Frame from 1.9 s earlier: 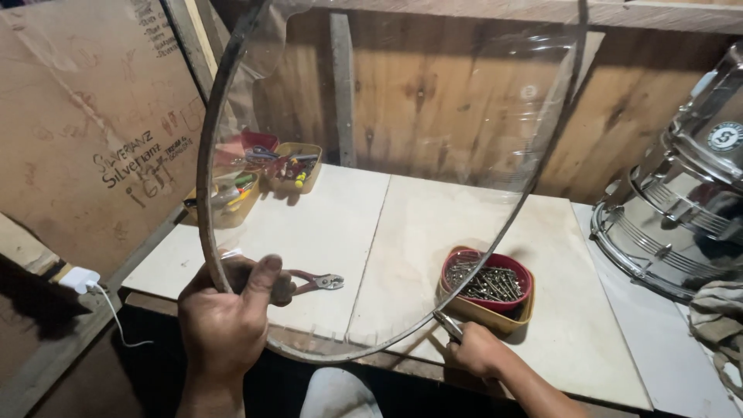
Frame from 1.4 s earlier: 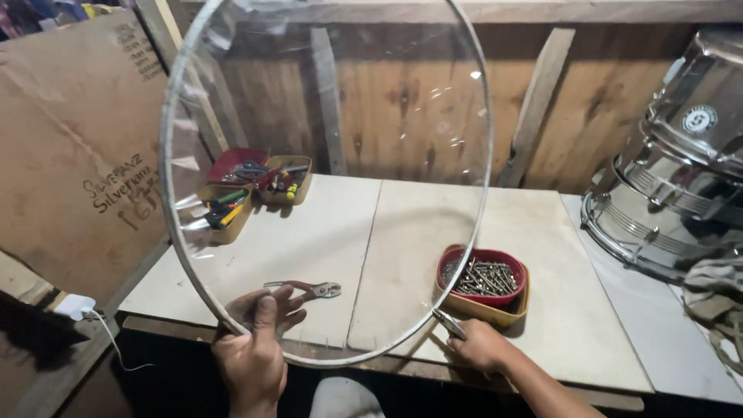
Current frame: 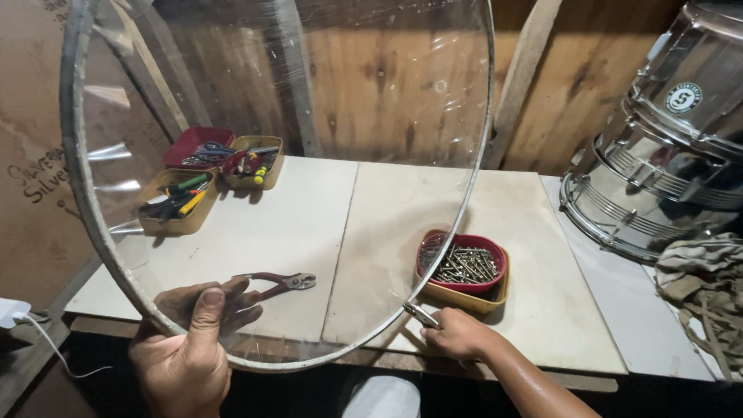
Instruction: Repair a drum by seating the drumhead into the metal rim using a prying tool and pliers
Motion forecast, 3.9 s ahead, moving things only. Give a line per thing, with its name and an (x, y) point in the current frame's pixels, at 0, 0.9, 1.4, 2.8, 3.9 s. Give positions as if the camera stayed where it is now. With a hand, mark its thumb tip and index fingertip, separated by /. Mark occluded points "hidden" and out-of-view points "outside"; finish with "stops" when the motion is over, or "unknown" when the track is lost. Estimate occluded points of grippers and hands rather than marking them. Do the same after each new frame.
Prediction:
clear drumhead with metal rim: (279, 151) (311, 139) (299, 146) (301, 145) (293, 146)
left hand: (217, 287)/(211, 290) (232, 292)/(226, 295) (218, 286)/(221, 290) (211, 287)/(210, 293) (210, 285)/(206, 289)

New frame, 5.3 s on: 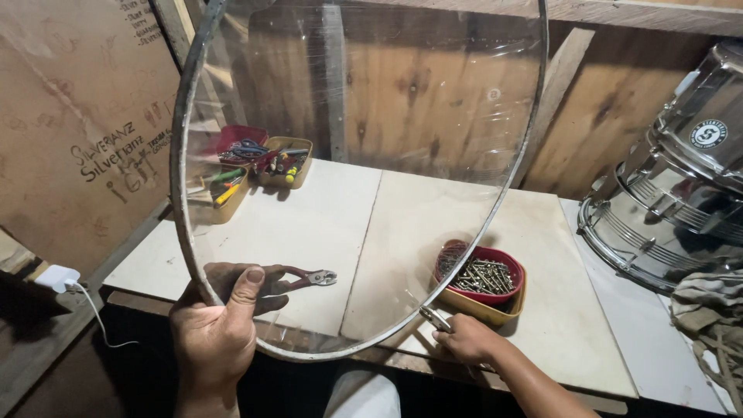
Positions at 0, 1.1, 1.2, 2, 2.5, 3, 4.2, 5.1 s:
left hand: (259, 267)/(264, 277) (238, 253)/(246, 280) (239, 249)/(251, 282) (240, 249)/(250, 279) (233, 254)/(240, 283) (231, 254)/(243, 294) (231, 255)/(242, 288) (238, 255)/(241, 285)
right hand: (433, 334)/(455, 344) (433, 334)/(449, 344) (435, 341)/(449, 345) (432, 336)/(450, 344) (432, 334)/(451, 343) (429, 333)/(447, 342) (442, 343)/(448, 349) (438, 351)/(444, 349)

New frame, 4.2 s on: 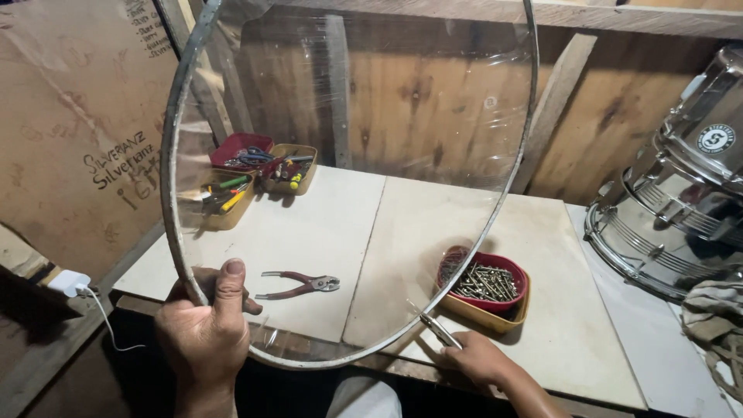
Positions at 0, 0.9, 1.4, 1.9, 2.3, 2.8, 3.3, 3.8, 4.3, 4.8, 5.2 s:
clear drumhead with metal rim: (346, 154) (353, 155) (345, 156) (345, 161) (347, 160) (355, 155) (344, 157) (336, 160) (341, 158) (355, 148) (358, 140)
left hand: (233, 262)/(243, 295) (239, 263)/(242, 291) (231, 262)/(242, 292) (222, 267)/(230, 300) (225, 265)/(232, 297) (228, 259)/(233, 294) (224, 255)/(231, 291) (213, 246)/(220, 287) (231, 215)/(232, 258) (248, 170)/(240, 218) (255, 158)/(242, 186)
right hand: (444, 351)/(450, 357) (440, 358)/(446, 357) (438, 351)/(448, 355) (437, 353)/(453, 359) (435, 352)/(449, 358) (435, 351)/(443, 356) (433, 351)/(444, 356) (436, 351)/(449, 357) (435, 349)/(451, 356) (432, 346)/(444, 355) (432, 340)/(435, 348)

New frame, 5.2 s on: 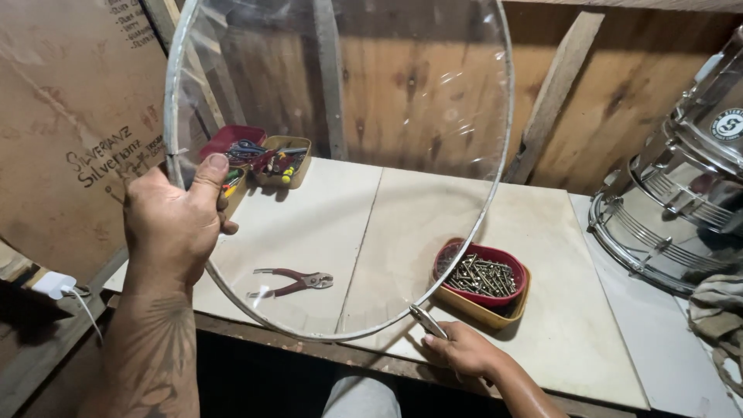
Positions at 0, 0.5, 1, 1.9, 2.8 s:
left hand: (225, 156)/(213, 186) (234, 156)/(215, 200) (249, 173)/(235, 188) (248, 171)/(219, 198) (246, 178)/(221, 204)
right hand: (426, 339)/(429, 346) (424, 349)/(436, 348) (424, 356)/(434, 350) (435, 331)/(447, 338) (427, 331)/(439, 337)

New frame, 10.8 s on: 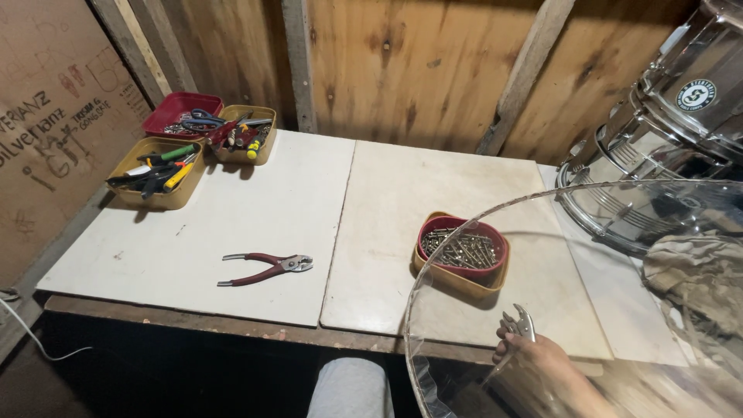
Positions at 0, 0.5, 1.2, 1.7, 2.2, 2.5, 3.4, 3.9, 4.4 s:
clear drumhead with metal rim: hidden (636, 283) (520, 105) (358, 98) (271, 123) (255, 131) (258, 136) (266, 128) (269, 126)
silver locking pliers: (521, 331) (495, 315) (455, 293) (443, 286) (438, 281) (431, 281) (431, 286) (432, 284) (437, 284)
right hand: (507, 335)/(496, 335) (503, 330)/(499, 331) (452, 307)/(456, 308) (450, 305)/(438, 294) (441, 302)/(438, 302) (434, 303)/(441, 302) (430, 307)/(443, 311) (429, 304)/(445, 309) (434, 300)/(459, 302)

